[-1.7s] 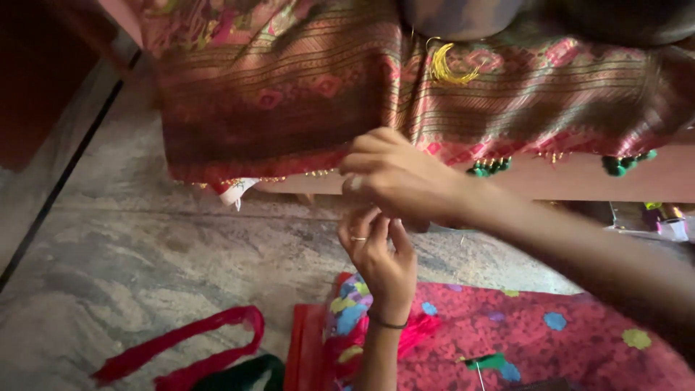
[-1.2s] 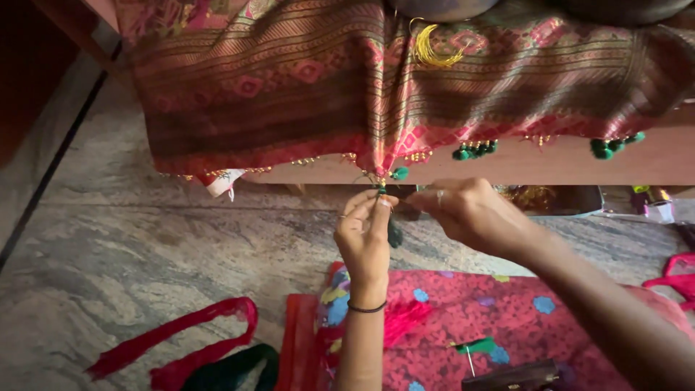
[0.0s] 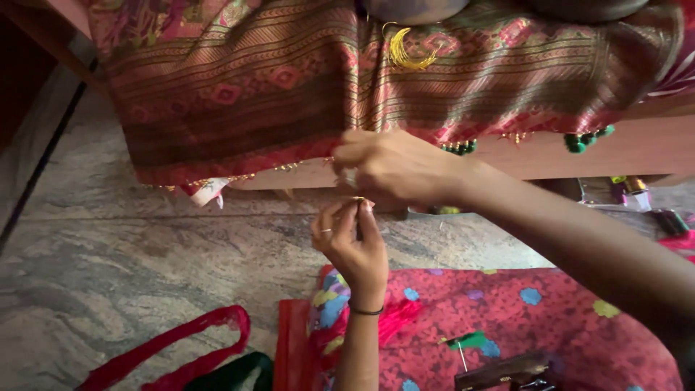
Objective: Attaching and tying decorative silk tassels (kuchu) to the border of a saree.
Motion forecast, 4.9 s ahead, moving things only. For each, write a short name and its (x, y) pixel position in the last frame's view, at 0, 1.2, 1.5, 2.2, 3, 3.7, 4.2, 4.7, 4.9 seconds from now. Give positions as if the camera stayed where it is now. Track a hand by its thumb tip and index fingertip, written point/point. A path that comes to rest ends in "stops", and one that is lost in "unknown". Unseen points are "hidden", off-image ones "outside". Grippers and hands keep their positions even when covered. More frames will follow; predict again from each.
dark green silk tassel: (359, 225) (379, 214) (390, 219) (393, 216) (396, 218) (390, 228) (386, 216) (395, 211) (392, 211)
thin gold thread: (357, 198) (383, 201) (382, 192) hidden hidden (376, 198) (388, 190) hidden hidden
left hand: (367, 204)/(371, 201) (373, 194)/(377, 200) (380, 197)/(383, 199) (388, 201)/(384, 179) (376, 196)/(373, 192) (368, 197)/(371, 200) (371, 189)/(366, 190) (384, 189)/(381, 186) (378, 185)/(376, 183)
right hand: (361, 191)/(349, 181) (400, 203)/(395, 188) (393, 177)/(395, 176) (391, 181)/(389, 184) (397, 198)/(387, 180) (399, 197)/(397, 196) (408, 193)/(408, 195) (403, 185)/(400, 175) (394, 180)/(401, 164)

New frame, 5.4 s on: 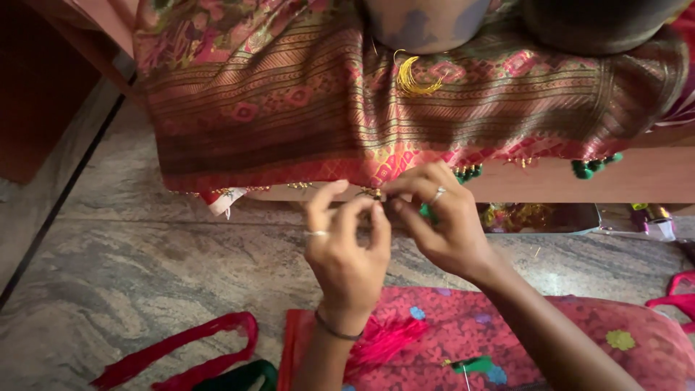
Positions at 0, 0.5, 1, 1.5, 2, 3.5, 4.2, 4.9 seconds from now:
dark green silk tassel: (387, 213) (391, 230) (367, 233) (382, 237) (380, 219) (369, 236) (391, 228) (385, 227)
thin gold thread: hidden (379, 207) (358, 213) (366, 209) (379, 201) (373, 208) hidden hidden
left hand: (378, 205)/(370, 202) (374, 206)/(373, 208) (351, 222)/(353, 230) (353, 214)/(356, 217) (364, 204)/(362, 202) (362, 214)/(360, 210) (388, 200)/(388, 203) (373, 202)/(367, 200)
right hand: (396, 203)/(387, 191) (395, 215)/(392, 205) (404, 212)/(399, 204) (402, 216)/(397, 209) (396, 201)/(397, 193) (387, 221)/(389, 201) (406, 221)/(403, 215) (389, 196)/(379, 185)

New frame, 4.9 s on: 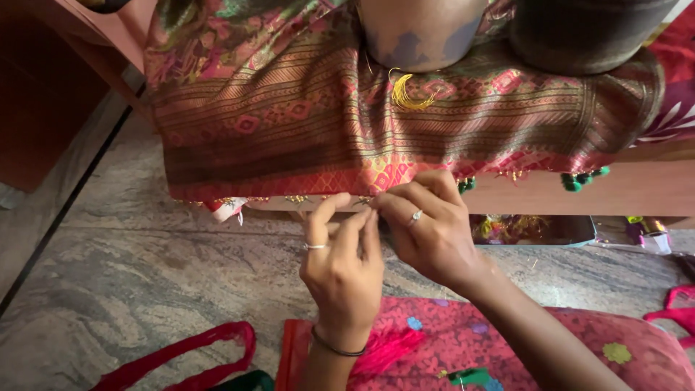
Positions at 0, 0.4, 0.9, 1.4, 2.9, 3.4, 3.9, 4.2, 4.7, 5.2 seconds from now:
dark green silk tassel: (383, 240) (380, 239) (377, 236) (375, 255) (410, 225) (398, 233) (393, 249) (385, 231) (388, 250) (374, 234)
thin gold thread: hidden hidden (365, 218) (365, 223) (403, 208) hidden hidden hidden hidden hidden
left hand: (371, 216)/(365, 214) (371, 221)/(369, 220) (354, 223)/(350, 227) (357, 223)/(356, 224) (339, 220)/(342, 243) (381, 222)/(376, 221) (384, 223)/(378, 217) (380, 228)/(375, 220) (380, 227)/(374, 220) (371, 227)/(366, 220)
right hand: (387, 210)/(377, 200) (393, 224)/(387, 218) (393, 226)/(392, 219) (379, 230)/(373, 224) (420, 200)/(421, 202) (420, 215)/(417, 217) (393, 225)/(393, 211) (394, 225)/(396, 216) (392, 224)/(390, 214) (391, 235)/(401, 221)

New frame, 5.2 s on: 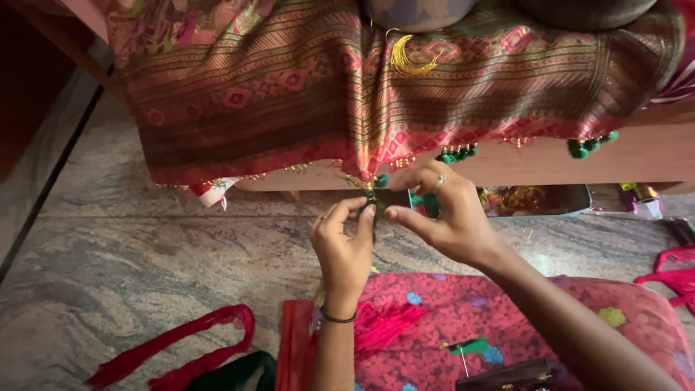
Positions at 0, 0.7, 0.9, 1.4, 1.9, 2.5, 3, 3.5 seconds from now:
dark green silk tassel: (372, 215) (376, 219) (376, 227) (379, 236) (372, 227) (377, 235) (382, 221) (372, 225)
left hand: (369, 208)/(363, 201) (374, 209)/(369, 204) (374, 209)/(369, 204) (376, 211)/(376, 206) (367, 215)/(365, 208) (372, 217)/(373, 209) (371, 200)/(381, 190) (368, 204)/(373, 204)
right hand: (390, 215)/(400, 200) (388, 222)/(385, 202) (396, 221)/(389, 209) (397, 236)/(395, 227) (499, 204)/(505, 205) (376, 199)/(364, 203) (377, 213)/(365, 215) (399, 194)/(394, 187)

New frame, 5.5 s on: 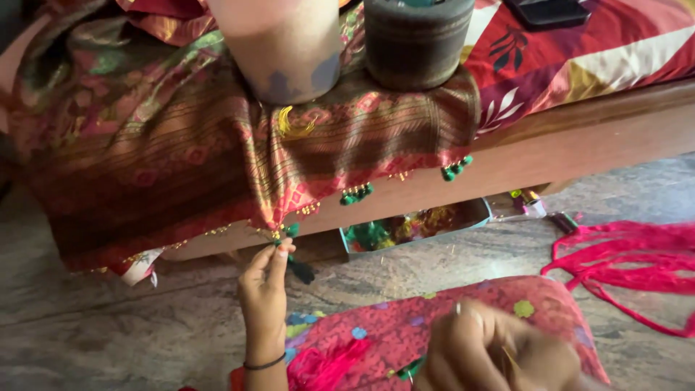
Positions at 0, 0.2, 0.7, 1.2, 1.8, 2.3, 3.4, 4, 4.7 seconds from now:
dark green silk tassel: (299, 267) (294, 278) (294, 278) (303, 284) (300, 270) (296, 269) (295, 275) (306, 280) (305, 285)
thin gold thread: (508, 356) hidden hidden hidden hidden hidden hidden (293, 257) (297, 254)
left hand: (282, 249)/(290, 246) (276, 255)/(285, 248) (286, 256)/(292, 252) (295, 259)/(304, 255) (297, 253)/(301, 253) (301, 259)/(304, 257) (299, 261)/(298, 256) (294, 262)/(299, 258) (292, 263)/(300, 260)
right hand: (528, 388)/outside (502, 359)/(488, 373) (420, 325)/(426, 310) (305, 262)/(304, 262) (318, 245)/(318, 243) (278, 251)/(282, 238) (286, 254)/(285, 247) (309, 256)/(303, 250) (298, 262)/(292, 255)

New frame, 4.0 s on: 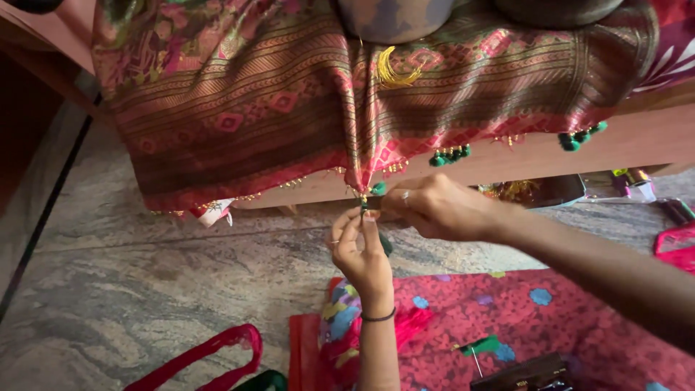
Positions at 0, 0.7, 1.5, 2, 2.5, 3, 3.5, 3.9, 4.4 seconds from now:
dark green silk tassel: (380, 238) (380, 243) (383, 236) (381, 224) (385, 229) (377, 234) (378, 221) (381, 229) (385, 219)
left hand: (369, 217)/(373, 214) (367, 218)/(376, 216) (373, 206)/(376, 212) (378, 205)/(375, 207) (365, 212)/(364, 199) (366, 205)/(372, 201) (371, 202)/(367, 200) (360, 199)/(363, 201) (376, 197)/(379, 196)
right hand: (391, 212)/(385, 206) (376, 218)/(371, 210) (400, 204)/(393, 199) (389, 199)/(384, 201) (382, 195)/(379, 198) (381, 208)/(383, 206) (381, 206)/(378, 194) (393, 204)/(394, 201) (391, 201)/(392, 202)

